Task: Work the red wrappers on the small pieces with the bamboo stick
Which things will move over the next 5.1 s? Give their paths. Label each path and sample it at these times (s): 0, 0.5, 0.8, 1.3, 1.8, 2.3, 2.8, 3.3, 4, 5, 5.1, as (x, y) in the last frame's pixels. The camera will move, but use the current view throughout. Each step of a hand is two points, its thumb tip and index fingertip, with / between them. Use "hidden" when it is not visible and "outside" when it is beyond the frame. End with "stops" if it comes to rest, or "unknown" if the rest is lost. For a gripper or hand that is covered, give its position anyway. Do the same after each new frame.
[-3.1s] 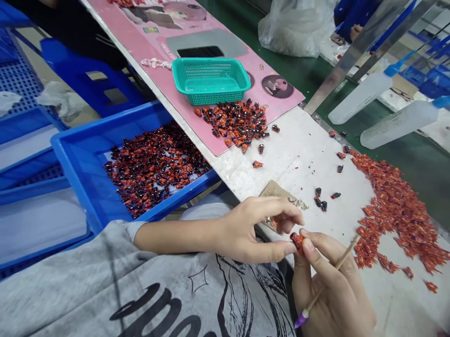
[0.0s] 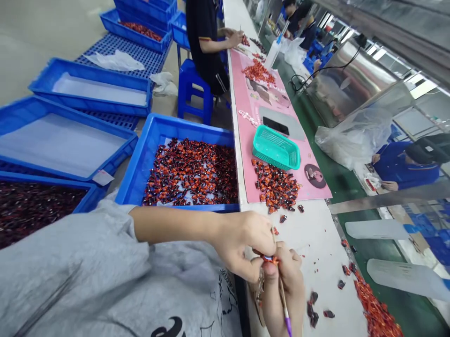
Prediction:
bamboo stick with purple end: (283, 295) outside outside outside outside (295, 333) outside outside outside outside outside
assembled red and black piece: (270, 259) (254, 173) hidden hidden hidden hidden hidden hidden hidden hidden hidden
small black piece: (314, 298) (314, 298) (314, 298) (294, 281) (271, 261) (267, 267) (267, 283) (267, 285) (267, 292) (263, 284) (269, 283)
left hand: (255, 261)/(248, 251) (253, 176)/(247, 177) (265, 220)/(261, 216) (312, 300)/(306, 305) (276, 272)/(281, 270) (272, 270)/(269, 262) (271, 289)/(268, 277) (272, 289)/(268, 278) (270, 297)/(271, 291) (265, 284)/(263, 276) (270, 286)/(266, 272)

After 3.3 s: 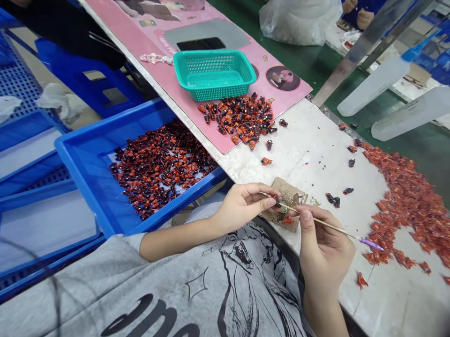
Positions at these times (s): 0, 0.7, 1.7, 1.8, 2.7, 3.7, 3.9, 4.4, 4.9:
bamboo stick with purple end: (330, 227) (340, 228) (438, 292) (425, 281) hidden (354, 245) (369, 247) (365, 238) (364, 253)
small black piece: (277, 203) (279, 208) (272, 204) (278, 200) (296, 203) (316, 210) (325, 208) (336, 209) (325, 231)
small red wrapper piece: hidden hidden hidden hidden hidden (321, 224) (335, 225) (337, 214) (329, 236)
left hand: (283, 203)/(279, 197) (284, 209)/(285, 204) (275, 203)/(273, 198) (281, 201)/(275, 194) (308, 202)/(299, 198) (329, 200)/(320, 202) (341, 207)/(330, 208) (348, 212)/(342, 207) (343, 234)/(322, 241)
right hand: (303, 208)/(295, 211) (312, 210)/(302, 212) (415, 256)/(386, 245) (400, 253)/(397, 255) unknown

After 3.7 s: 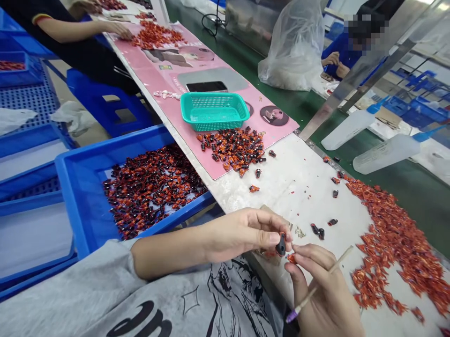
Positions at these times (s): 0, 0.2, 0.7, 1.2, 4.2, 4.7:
bamboo stick with purple end: (320, 284) (329, 286) (327, 276) (327, 292) (332, 306) (294, 260)
small black piece: (281, 246) (287, 245) (300, 246) (292, 268) hidden hidden
small red wrapper piece: (292, 258) (302, 261) (304, 250) (296, 272) hidden hidden
small black piece: (314, 228) (314, 228) (314, 228) (314, 228) hidden (245, 199)
left hand: (289, 238)/(289, 237) (297, 246)/(294, 244) (309, 250)/(308, 243) (307, 271)/(288, 278) (294, 204)/(302, 212) (253, 196)/(254, 199)
right hand: (289, 259)/(291, 256) (291, 259)/(305, 256) (287, 253)/(306, 246) (293, 260)/(292, 273) (301, 273)/(302, 266) (275, 242)/(269, 242)

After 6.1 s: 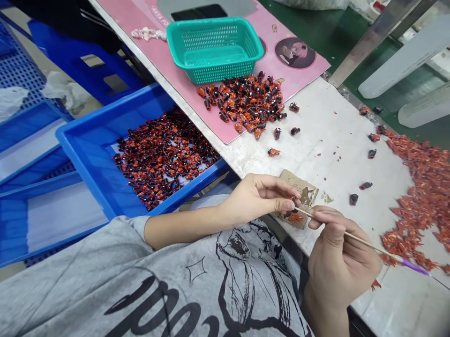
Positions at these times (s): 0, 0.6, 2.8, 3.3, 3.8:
bamboo stick with purple end: (362, 242) (370, 257) hidden hidden (369, 224)
small black piece: (292, 206) (294, 210) hidden hidden (309, 186)
left hand: (306, 213)/(298, 196) (307, 214)/(301, 199) (317, 227)/(321, 207) unknown
right hand: (330, 218)/(319, 217) (339, 236)/(338, 228) unknown

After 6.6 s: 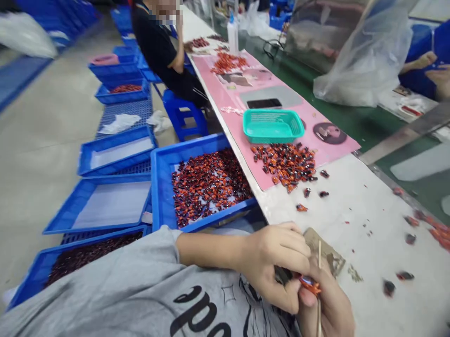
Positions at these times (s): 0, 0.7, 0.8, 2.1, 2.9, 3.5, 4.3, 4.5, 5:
bamboo stick with purple end: (319, 290) (322, 307) (326, 301) hidden (367, 316) (370, 306) (378, 312) (375, 313) outside
small black piece: (389, 288) (389, 288) (389, 288) hidden (304, 247) (306, 250) (315, 262) (316, 262) (319, 268)
left hand: (302, 292)/(292, 289) (307, 292)/(288, 284) (302, 275)/(291, 272) (386, 292)/(382, 303) (303, 253)/(310, 249) (310, 258)/(308, 248) (320, 267)/(314, 254) (319, 269)/(314, 256) (321, 273)/(319, 259)
right hand: (301, 291)/(287, 267) (309, 287)/(286, 278) (310, 284)/(298, 256) unknown

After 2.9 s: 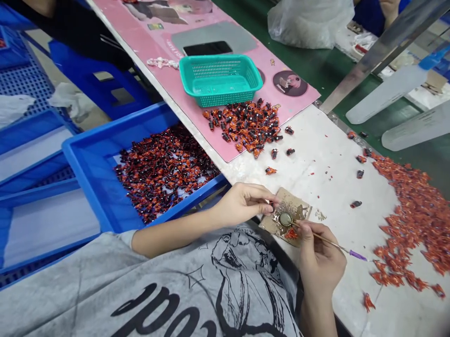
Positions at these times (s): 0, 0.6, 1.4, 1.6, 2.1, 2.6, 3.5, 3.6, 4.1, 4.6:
bamboo stick with purple end: (330, 242) (333, 234) (339, 239) (337, 241) (354, 255) (328, 238) (348, 256) (348, 257) (349, 265) (414, 322)
small black piece: (273, 205) (274, 208) (283, 217) (284, 217) (286, 222) (275, 212) (280, 223) (279, 223) (281, 228) (282, 226)
left hand: (275, 209)/(281, 204) (281, 213)/(280, 203) (290, 218)/(285, 207) (289, 220)/(285, 209) (290, 224)/(289, 211) (281, 213)/(279, 201) (284, 226)/(284, 214) (283, 227)/(285, 215) (285, 231)/(288, 221) (284, 229)/(285, 220)
right hand: (303, 224)/(299, 227) (308, 218)/(309, 224) (309, 219)/(306, 223) (306, 221)/(302, 225) (321, 231)/(315, 235) (298, 220)/(294, 227) (310, 229)/(308, 234) (309, 229)/(306, 234) (302, 231)/(302, 234) (391, 268)/(366, 250)

